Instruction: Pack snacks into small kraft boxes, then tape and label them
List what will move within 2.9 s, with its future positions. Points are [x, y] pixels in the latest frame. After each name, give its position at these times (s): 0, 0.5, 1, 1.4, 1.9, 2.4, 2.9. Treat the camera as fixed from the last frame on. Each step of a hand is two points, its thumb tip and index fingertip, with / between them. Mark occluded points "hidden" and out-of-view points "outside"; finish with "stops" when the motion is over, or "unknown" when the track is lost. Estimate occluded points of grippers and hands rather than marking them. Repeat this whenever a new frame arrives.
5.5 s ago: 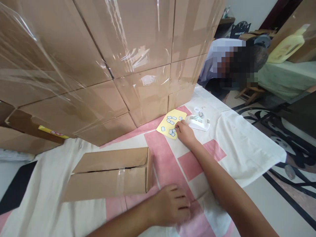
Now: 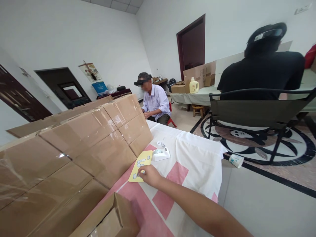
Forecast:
small taped kraft box: [109, 221] [109, 221] [109, 221] outside outside outside [100, 236]
small blue-edged label sticker: [142, 172] [133, 194] [132, 202] [133, 200] [129, 200] [129, 198] [130, 208]
right hand: [140, 174]/[137, 176] [130, 197]/[130, 190] [134, 206]/[125, 199] [132, 201]/[135, 197] [126, 203]/[130, 199] [125, 200]/[131, 197] [127, 203]/[122, 201]

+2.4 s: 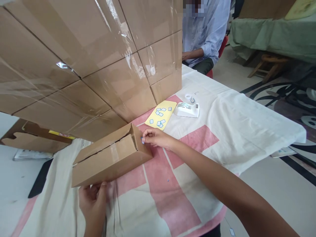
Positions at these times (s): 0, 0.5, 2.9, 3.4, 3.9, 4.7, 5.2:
small taped kraft box: [112, 157] [111, 161] [190, 59] [189, 64] stops
small kraft box with scalloped flaps: [34, 138] [34, 138] [34, 138] [34, 138] [34, 138] outside outside
white snack packet: [32, 155] [32, 155] [32, 155] [32, 155] [32, 155] [13, 159] [44, 157]
small blue-edged label sticker: [143, 140] [143, 147] hidden [182, 59] hidden hidden hidden
right hand: [139, 140]/[145, 140] [140, 143]/[136, 139] [185, 70]/[201, 55] [187, 64]/[187, 67] [101, 139]/[102, 142] [10, 154]/outside outside

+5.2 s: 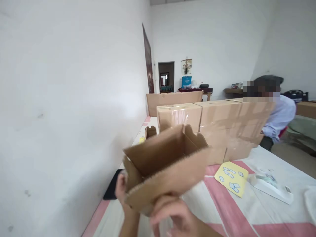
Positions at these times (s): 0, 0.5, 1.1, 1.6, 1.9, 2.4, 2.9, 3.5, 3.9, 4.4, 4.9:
small kraft box with scalloped flaps: [165, 168] outside outside outside outside outside outside outside outside outside [229, 223]
white snack packet: [148, 171] [216, 200] outside outside outside outside outside hidden hidden hidden hidden
right hand: outside/[151, 228] outside unknown

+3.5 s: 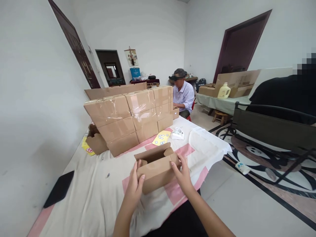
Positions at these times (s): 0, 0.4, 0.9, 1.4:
small kraft box with scalloped flaps: [157, 169] [153, 164] [152, 163] [150, 159]
left hand: [141, 174]/[135, 162] [139, 166]/[136, 154] [156, 170]/[154, 158] [155, 163]/[154, 152]
right hand: [173, 162]/[175, 154] [168, 156]/[170, 145] [169, 155]/[164, 151] [167, 152]/[165, 145]

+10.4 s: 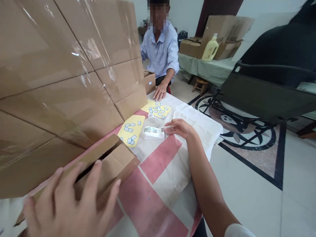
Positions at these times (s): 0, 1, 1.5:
small kraft box with scalloped flaps: [91, 178] [106, 167] [106, 167]
left hand: [120, 184]/[104, 165] [158, 137]/[155, 128] [158, 139]/[157, 128]
right hand: [169, 124]/[174, 125] [172, 127]/[181, 127] [173, 128]/[185, 125]

